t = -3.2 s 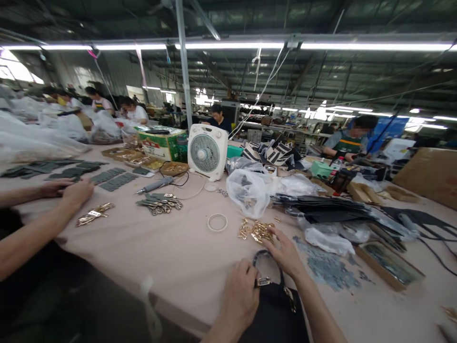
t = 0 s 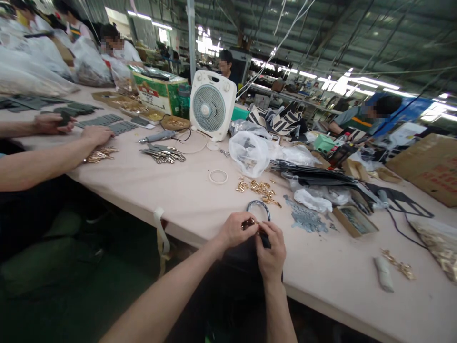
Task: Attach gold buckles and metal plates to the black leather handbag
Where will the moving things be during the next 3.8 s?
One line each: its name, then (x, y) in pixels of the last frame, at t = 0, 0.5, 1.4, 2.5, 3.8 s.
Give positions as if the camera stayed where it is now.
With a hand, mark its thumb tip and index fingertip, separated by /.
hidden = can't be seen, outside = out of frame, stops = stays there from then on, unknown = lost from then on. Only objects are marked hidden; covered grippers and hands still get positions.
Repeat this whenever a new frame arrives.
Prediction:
black leather handbag: (246, 252) (251, 250) (256, 250) stops
gold buckle: (259, 230) (263, 230) (270, 230) (269, 229) (265, 227)
left hand: (258, 225)/(257, 226) (246, 216)/(248, 212) (253, 219)/(260, 228) (248, 219)/(260, 228) (248, 219)/(258, 226)
right hand: (260, 233)/(260, 225) (275, 239)/(274, 233) (272, 228)/(271, 229) (269, 231)/(266, 229) (269, 233)/(263, 228)

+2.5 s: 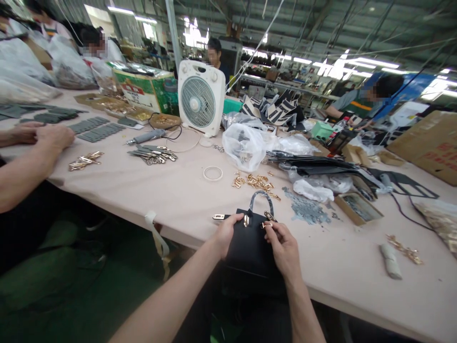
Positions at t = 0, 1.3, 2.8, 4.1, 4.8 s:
black leather handbag: (253, 246) (254, 245) (254, 244) (260, 246) (262, 253)
left hand: (244, 216)/(258, 224) (244, 215)/(255, 222) (245, 216)/(255, 221) (245, 220)/(254, 217) (257, 228)/(261, 228)

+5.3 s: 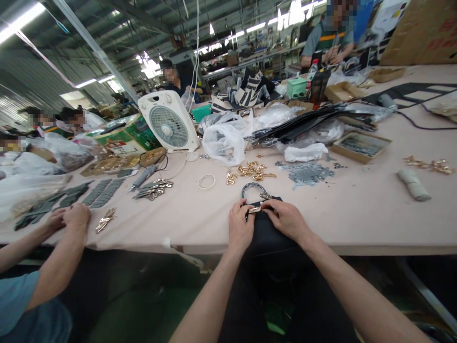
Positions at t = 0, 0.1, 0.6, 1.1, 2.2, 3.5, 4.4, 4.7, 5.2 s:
black leather handbag: (266, 232) (265, 232) (259, 230) (257, 228) (248, 226) (233, 233) (217, 272) (271, 270) (261, 267)
gold buckle: (261, 208) (260, 208) (260, 204) (259, 205) (251, 205) (233, 208) hidden hidden hidden
left hand: (252, 211)/(256, 208) (244, 207)/(248, 206) (245, 204)/(247, 206) (238, 206)/(249, 207) (231, 206)/(243, 207) (208, 214)/(232, 207) (158, 302)/(218, 232) (232, 272)/(206, 220) (211, 244)/(230, 219)
right hand: (267, 210)/(261, 208) (266, 211)/(261, 205) (263, 209)/(259, 199) (261, 208)/(260, 203) (252, 207)/(252, 203) (238, 222)/(240, 202) (201, 298)/(225, 225) (304, 263)/(289, 233) (291, 232)/(284, 222)

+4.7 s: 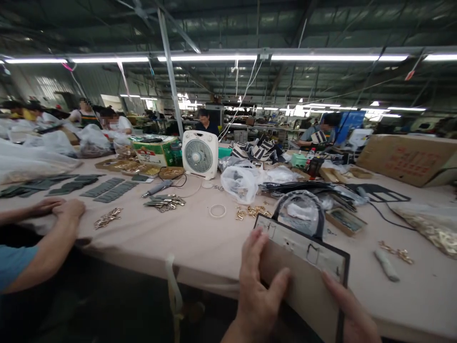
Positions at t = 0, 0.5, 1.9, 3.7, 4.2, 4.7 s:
black leather handbag: (300, 278) (285, 285) (270, 280) hidden hidden (269, 268)
left hand: (281, 269)/(260, 234) (259, 252)/(260, 243) (259, 252)/(259, 246) unknown
right hand: (319, 280)/(306, 263) (308, 261)/(298, 257) (290, 256)/(290, 250) unknown

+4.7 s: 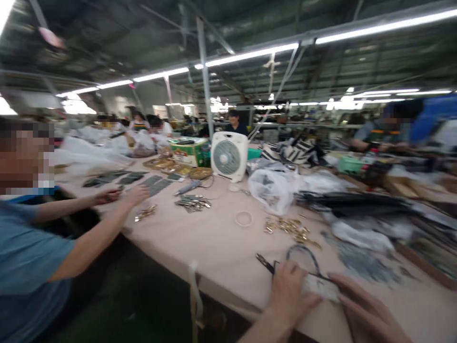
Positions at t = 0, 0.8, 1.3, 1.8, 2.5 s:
black leather handbag: (311, 310) (322, 327) (320, 325) (316, 318) (318, 315)
left hand: (326, 307)/(312, 279) (321, 296)/(317, 280) (325, 296)/(315, 279) (318, 291)/(311, 277) (322, 296)/(314, 273)
right hand: (343, 297)/(335, 282) (337, 289)/(329, 282) (318, 279)/(314, 278) (313, 275)/(313, 278) (386, 304)/(377, 303)

